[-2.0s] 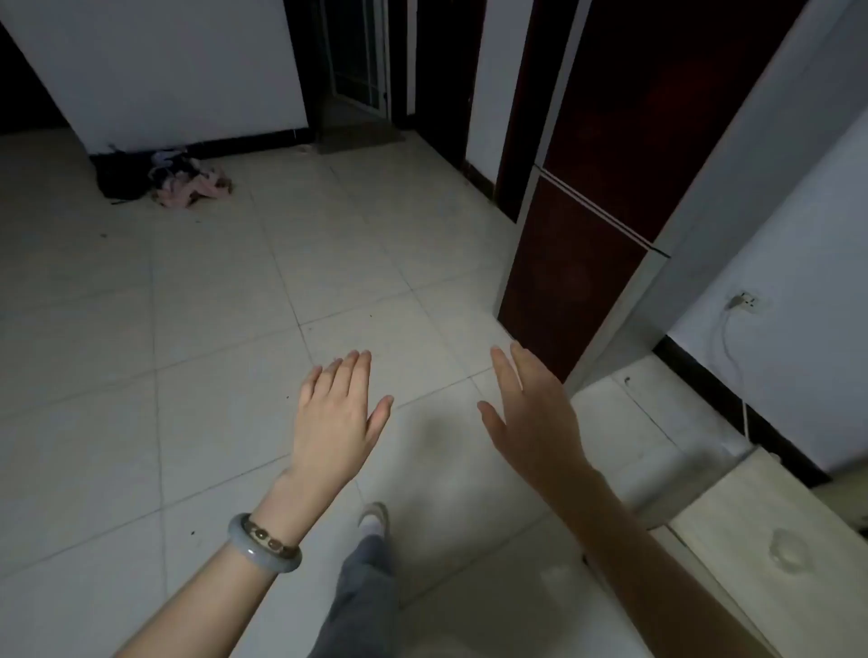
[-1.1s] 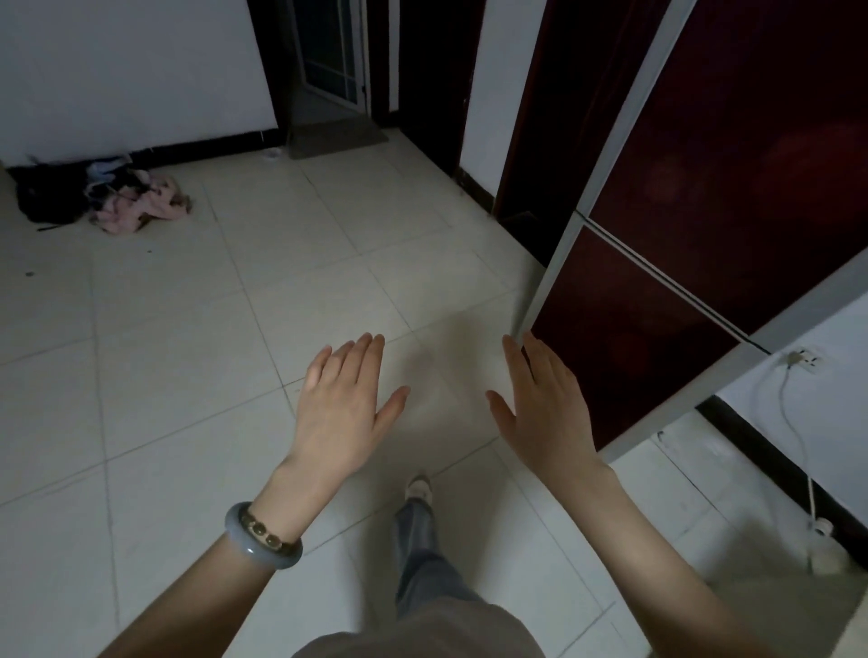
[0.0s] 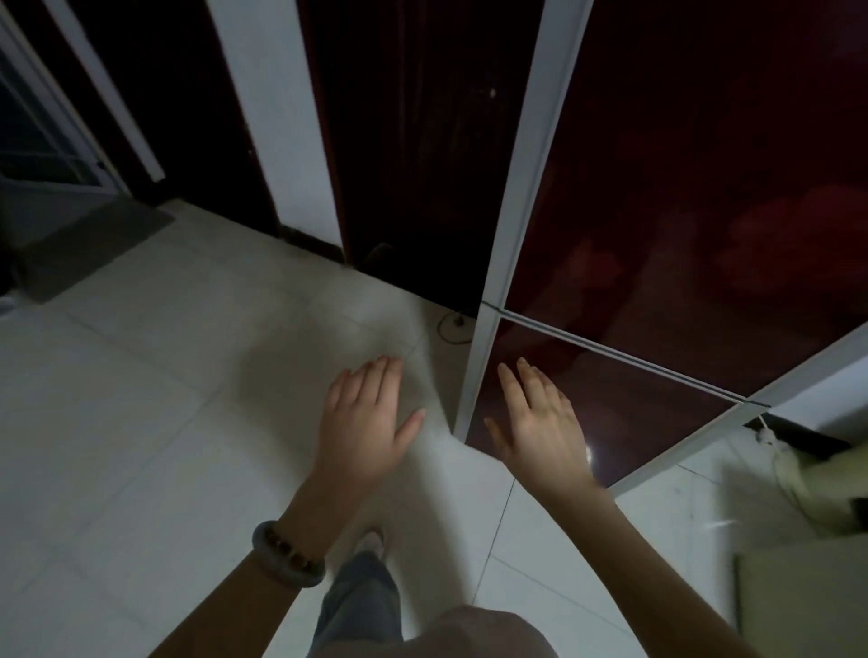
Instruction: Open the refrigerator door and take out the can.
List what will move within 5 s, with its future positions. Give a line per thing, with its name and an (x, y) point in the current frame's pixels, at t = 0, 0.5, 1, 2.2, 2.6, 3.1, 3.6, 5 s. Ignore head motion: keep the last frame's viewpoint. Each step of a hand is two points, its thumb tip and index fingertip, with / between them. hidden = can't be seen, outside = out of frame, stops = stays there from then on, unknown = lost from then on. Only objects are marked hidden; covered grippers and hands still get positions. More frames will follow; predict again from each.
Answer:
dark red upper refrigerator door: (692, 190) (692, 190) (692, 190) (846, 82) (834, 89) (848, 60) (806, 100) outside
left hand: (416, 405)/(387, 369) (393, 299)/(387, 269) (419, 269)/(416, 239) (564, 57)/(548, 4) (560, 66)/(543, 9) (534, 103)/(539, 40) (539, 170)/(587, 85) outside
right hand: (495, 435)/(513, 377) (446, 348)/(473, 301) (465, 323)/(493, 279) (583, 96)/(613, 20) (577, 119)/(610, 36) (525, 153)/(607, 79) (523, 227)/(630, 164) unknown

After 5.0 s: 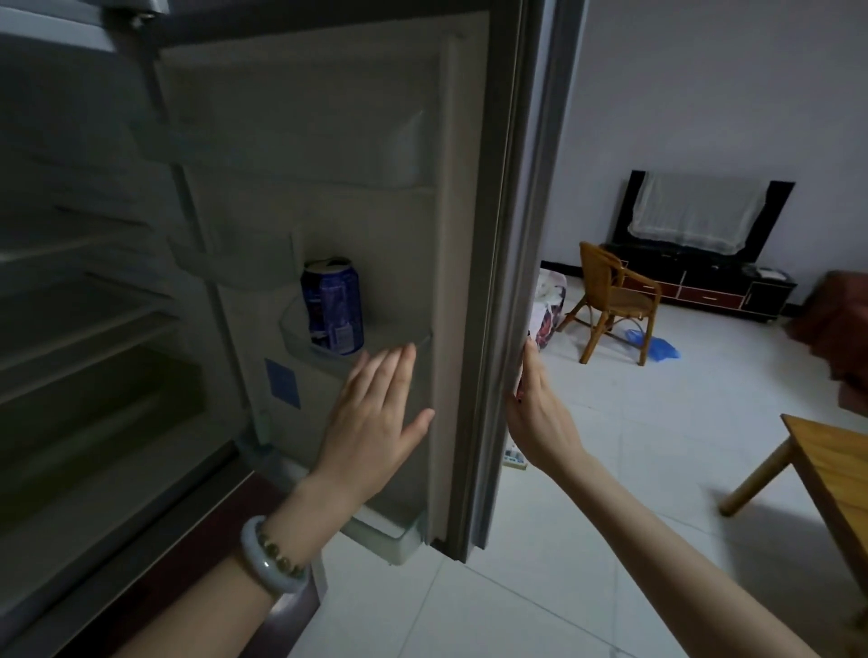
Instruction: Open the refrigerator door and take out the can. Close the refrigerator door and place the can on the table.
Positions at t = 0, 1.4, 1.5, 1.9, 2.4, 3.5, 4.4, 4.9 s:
dark red upper refrigerator door: (359, 292) (362, 245) stops
blue soda can: (332, 307) (332, 307) (332, 307) (332, 307) (434, 232) (456, 235) (540, 321) (535, 313)
left hand: (429, 405)/(401, 348) (454, 310)/(454, 269) (456, 307)/(455, 265) (459, 296)/(456, 255) (439, 247)/(405, 236) (455, 259)/(429, 232) (548, 331)/(516, 306) (563, 312)/(523, 296)
right hand: (512, 383)/(528, 333) (507, 307)/(499, 270) (508, 306)/(498, 269) (513, 274)/(496, 245) (462, 278)/(459, 263) (464, 294)/(440, 275) (549, 346)/(525, 339) (534, 315)/(518, 295)

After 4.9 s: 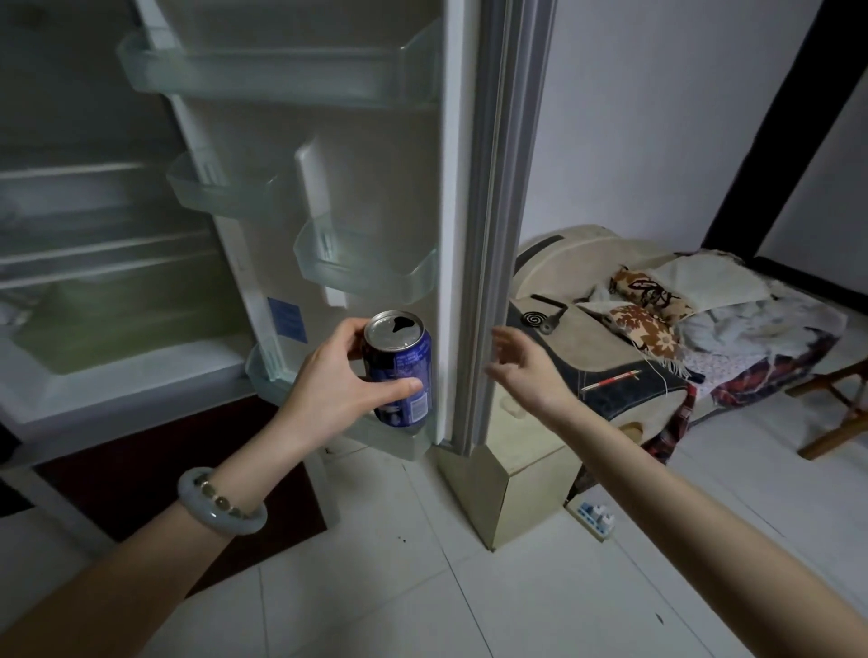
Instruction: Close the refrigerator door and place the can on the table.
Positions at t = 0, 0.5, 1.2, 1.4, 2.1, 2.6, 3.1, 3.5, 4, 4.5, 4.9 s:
dark red upper refrigerator door: (359, 210) (356, 210) (351, 243) (323, 267) (134, 265) (19, 242) outside outside outside outside outside
blue soda can: (399, 369) (383, 370) (390, 408) (360, 442) outside outside outside outside outside outside outside
left hand: (420, 388)/(390, 335) (410, 386)/(370, 333) (417, 423)/(368, 374) (398, 453)/(342, 411) outside outside outside outside outside outside outside
right hand: (485, 367)/(490, 328) (496, 317)/(496, 288) (466, 351)/(464, 336) (430, 383)/(424, 363) (178, 501)/(84, 470) outside outside outside outside outside outside

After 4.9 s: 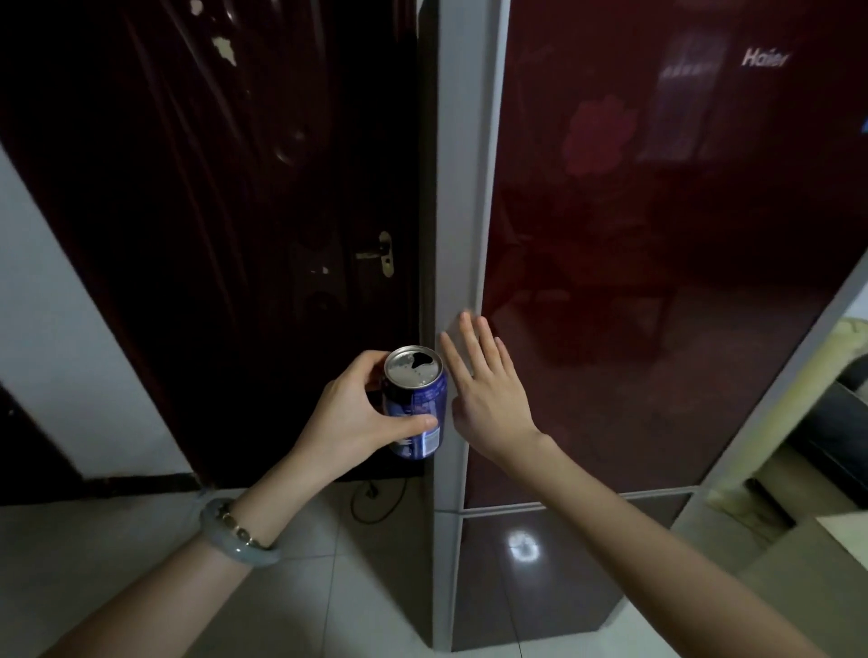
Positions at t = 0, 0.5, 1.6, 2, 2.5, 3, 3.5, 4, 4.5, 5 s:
dark red upper refrigerator door: (637, 244) (638, 268) hidden hidden hidden hidden hidden hidden hidden hidden
blue soda can: (414, 402) (559, 462) hidden hidden hidden hidden hidden hidden hidden hidden
left hand: (435, 423)/(409, 364) (554, 484)/(535, 407) unknown
right hand: (465, 398)/(448, 334) (579, 495)/(548, 477) unknown

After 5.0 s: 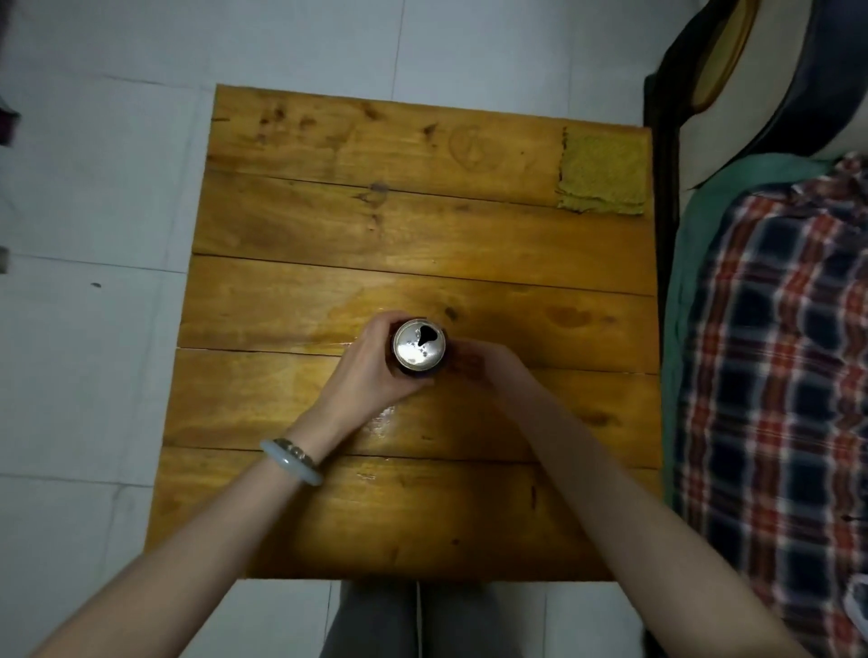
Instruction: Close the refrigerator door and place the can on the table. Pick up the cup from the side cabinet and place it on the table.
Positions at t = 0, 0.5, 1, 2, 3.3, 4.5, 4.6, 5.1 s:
left hand: (435, 384)/(413, 316) (428, 383)/(409, 323) (430, 380)/(408, 321) (443, 380)/(420, 319) outside unknown

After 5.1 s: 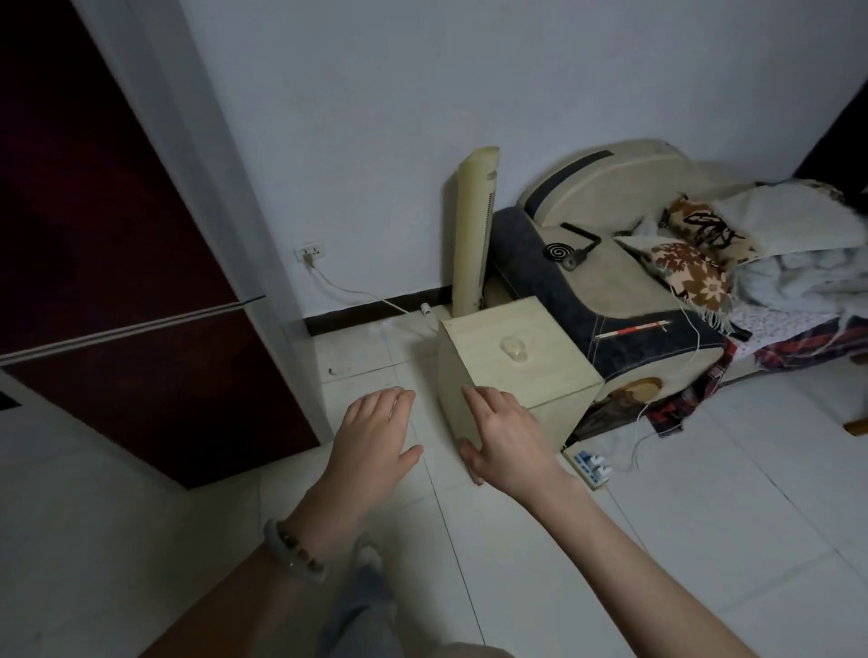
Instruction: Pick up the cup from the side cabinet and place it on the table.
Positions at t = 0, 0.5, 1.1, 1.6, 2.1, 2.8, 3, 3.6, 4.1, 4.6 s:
clear plastic cup: (514, 349) (514, 349) (514, 349) (514, 349) (514, 349) (533, 297) (542, 265) (558, 268) (568, 355) (533, 614)
left hand: (417, 459)/(408, 404) (390, 326)/(396, 288) (473, 292)/(490, 269) (499, 299)/(511, 284) (505, 346)/(517, 335) (527, 302)/(538, 291) (533, 269)/(546, 258) (538, 274)/(568, 259) (536, 344)/(582, 359) (474, 591)/(549, 629)
right hand: (460, 436)/(464, 385) (433, 321)/(449, 288) (503, 300)/(524, 283) (527, 329)/(549, 322) (525, 362)/(537, 363) (534, 316)/(538, 311) (539, 283)/(543, 267) (542, 294)/(555, 288) (524, 386)/(548, 375) outside/(506, 633)

